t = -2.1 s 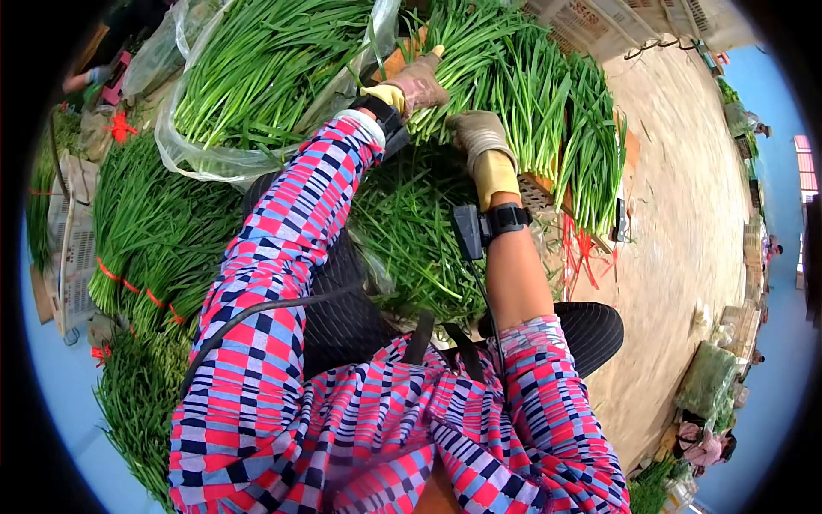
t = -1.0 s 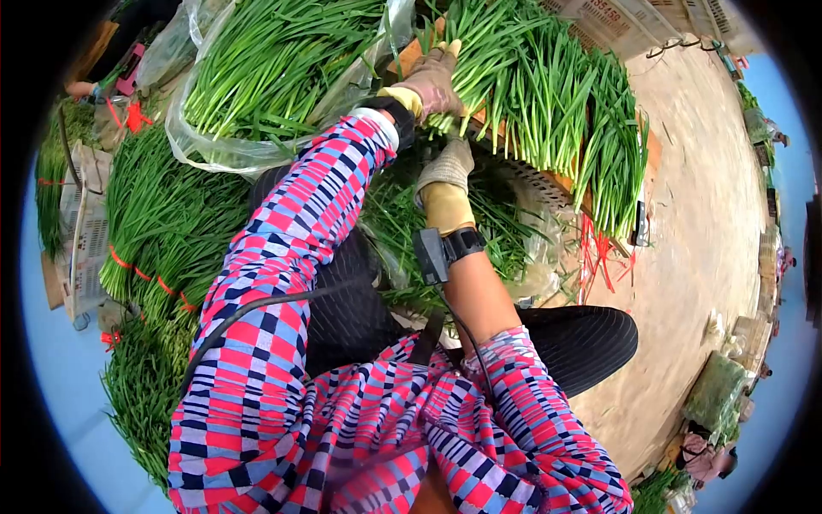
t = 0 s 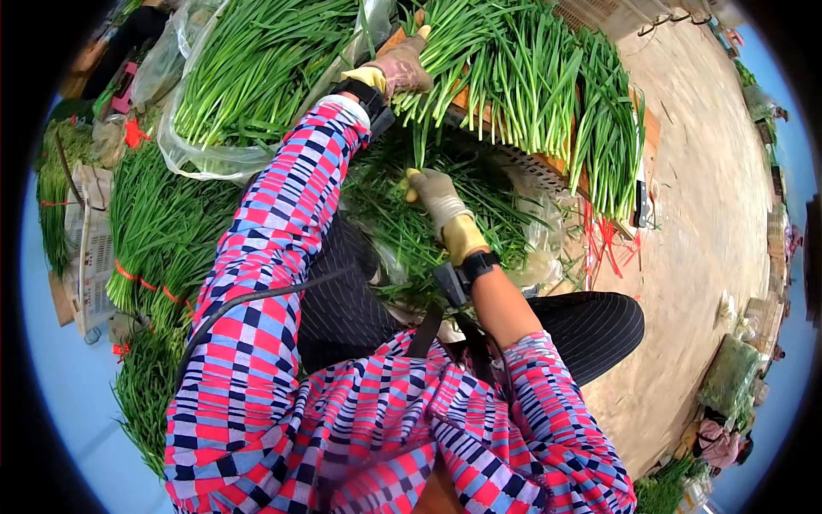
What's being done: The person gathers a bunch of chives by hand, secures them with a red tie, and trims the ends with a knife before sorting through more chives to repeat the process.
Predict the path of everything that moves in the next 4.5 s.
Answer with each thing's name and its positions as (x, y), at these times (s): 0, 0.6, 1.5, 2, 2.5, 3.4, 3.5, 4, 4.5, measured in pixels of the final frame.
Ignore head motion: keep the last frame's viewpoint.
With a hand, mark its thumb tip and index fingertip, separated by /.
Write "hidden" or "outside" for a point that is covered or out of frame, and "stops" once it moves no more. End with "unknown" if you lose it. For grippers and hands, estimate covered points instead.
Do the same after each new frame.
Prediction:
single chive stalk: (420, 139) (471, 189) (593, 190) (438, 189) hidden hidden hidden hidden hidden
left hand: (426, 84)/(424, 34) (477, 119)/(430, 114) (560, 265)/(551, 257) (452, 237)/(446, 225) (450, 92)/(396, 36) (408, 82)/(408, 74) (409, 83)/(417, 78) (428, 92)/(397, 44) (418, 82)/(426, 64)
right hand: (410, 171)/(404, 185) (490, 259)/(496, 268) (575, 200)/(556, 179) (469, 215)/(480, 205) (429, 139)/(431, 138) (452, 224)/(453, 227) (478, 211)/(487, 203) (531, 63)/(534, 76) (453, 238)/(465, 223)

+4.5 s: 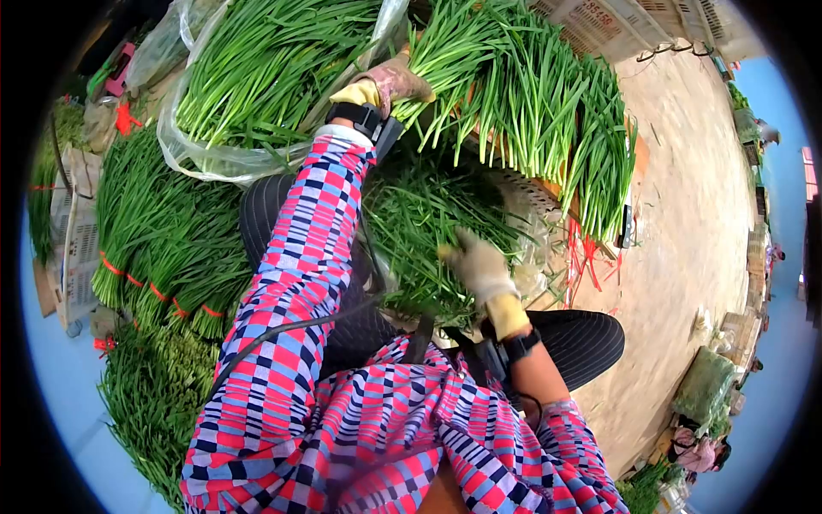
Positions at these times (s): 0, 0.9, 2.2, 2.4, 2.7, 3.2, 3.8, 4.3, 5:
bunch of green chives: (450, 58) (455, 58) (453, 60) (451, 56) (451, 56) (453, 45) outside outside outside
left hand: (419, 97)/(427, 80) (440, 112)/(412, 65) (403, 107)/(421, 90) (402, 102)/(415, 88) (414, 89)/(401, 52) (383, 72)/(407, 30) outside outside (542, 41)/outside
right hand: (443, 245)/(453, 232) (424, 130)/(422, 139) (409, 132)/(416, 134) (402, 128)/(394, 133) (424, 217)/(429, 221) (419, 130)/(406, 142) (431, 70)/(402, 73) (474, 73)/(377, 66) outside

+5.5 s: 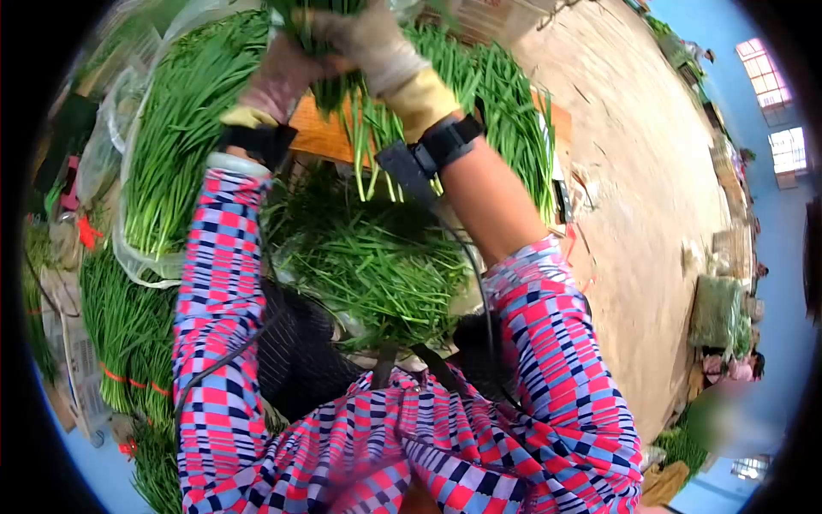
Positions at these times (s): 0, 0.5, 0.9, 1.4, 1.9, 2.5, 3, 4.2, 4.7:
bunch of green chives: (327, 32) (509, 124) (492, 118) (476, 126) stops
bunch of green chives: (430, 90) (430, 90) (430, 90) (430, 90) (430, 90) (430, 90) (376, 108) (369, 117) (372, 111)
left hand: (356, 63)/(345, 19) (511, 128)/(502, 122) (484, 147)/(486, 122) (367, 91)/(346, 71) (308, 64)/(299, 73) (327, 145)/(305, 140) (346, 123)/(317, 112) (347, 126)/(314, 101) (389, 141)/(354, 96)
right hand: (314, 27)/(326, 21) (515, 65)/(519, 77) (506, 91)/(529, 83) (488, 137)/(506, 106) (454, 137)/(454, 117) (417, 179)/(435, 150) (334, 176)/(336, 147) (403, 188)/(411, 197) (375, 189)/(379, 182)

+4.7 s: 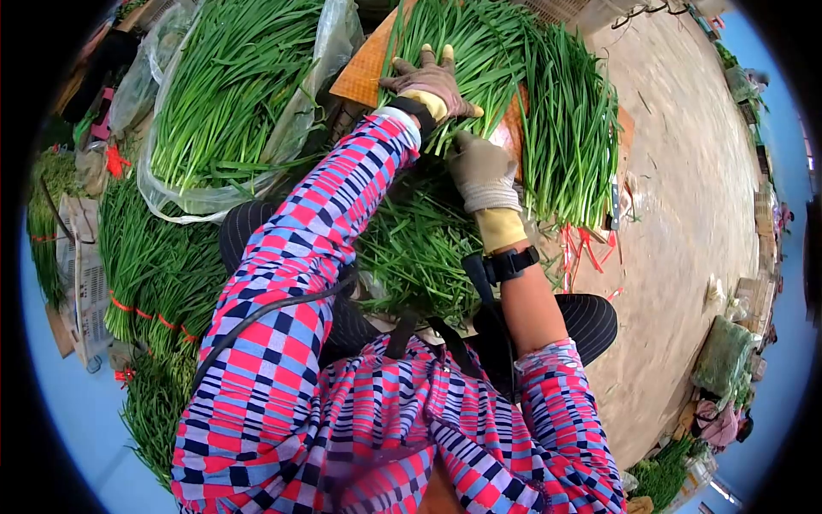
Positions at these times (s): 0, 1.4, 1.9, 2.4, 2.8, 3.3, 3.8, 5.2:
bunch of green chives: (462, 71) (460, 44) (610, 129) (554, 130) (530, 109) (512, 118) (499, 112) (556, 66)
bunch of green chives: (570, 134) (570, 134) (570, 134) (570, 134) (552, 123) (532, 129) (518, 116) (586, 75)
left hand: (476, 107)/(445, 49) (452, 62)/(457, 40) (609, 106)/(600, 92) (547, 113)/(506, 98) (535, 123)/(523, 119) (491, 117)/(487, 104) (510, 98)/(516, 117) (563, 82)/(572, 54)
right hand: (453, 154)/(458, 148) (481, 80)/(479, 63) (612, 104)/(606, 95) (576, 136)/(602, 126) (535, 132)/(559, 132) (567, 146)/(569, 155) (516, 104)/(497, 110) (565, 94)/(556, 71)

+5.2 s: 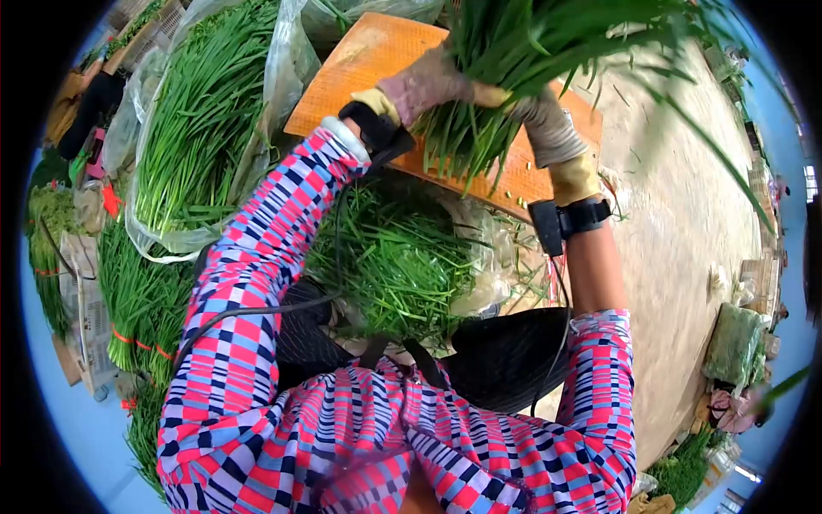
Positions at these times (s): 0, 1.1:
bunch of green chives: (501, 71) (459, 114)
bunch of green chives: (501, 71) (444, 121)
left hand: (502, 85)/(512, 54) (406, 103)/(436, 79)
right hand: (510, 97)/(501, 76) (470, 229)/(478, 223)

